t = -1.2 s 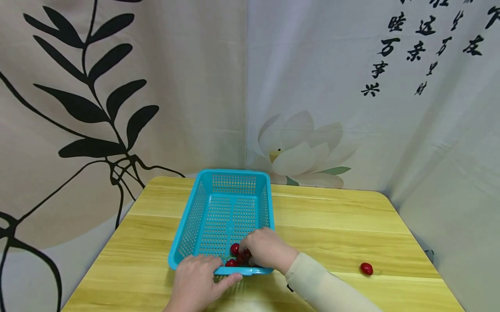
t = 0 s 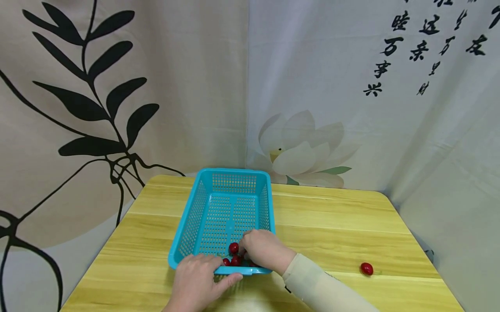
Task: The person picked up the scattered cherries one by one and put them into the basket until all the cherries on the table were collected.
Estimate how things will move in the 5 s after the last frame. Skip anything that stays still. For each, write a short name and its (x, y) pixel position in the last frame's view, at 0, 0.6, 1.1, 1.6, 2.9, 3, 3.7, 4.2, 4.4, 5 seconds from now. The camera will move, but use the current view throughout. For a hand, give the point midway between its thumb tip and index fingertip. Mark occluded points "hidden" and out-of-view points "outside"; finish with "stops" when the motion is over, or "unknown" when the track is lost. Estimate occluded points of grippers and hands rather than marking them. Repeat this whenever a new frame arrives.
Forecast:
right hand: (239, 256) (234, 250) (265, 228) (357, 245) (361, 267) (360, 268) (356, 268) stops

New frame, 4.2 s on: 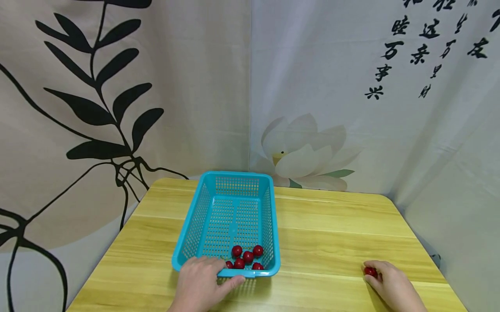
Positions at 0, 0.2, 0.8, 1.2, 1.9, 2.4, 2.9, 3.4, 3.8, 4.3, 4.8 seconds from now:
dark red cherry: (370, 272) (371, 272) (373, 274) (374, 274) (368, 263) (344, 251) (304, 240) (271, 237) (255, 247) (247, 256) (244, 257)
right hand: (360, 272) (360, 272) (360, 273) (360, 273) (356, 262) (334, 253) (297, 243) (264, 240) (247, 250) (240, 259) (238, 259)

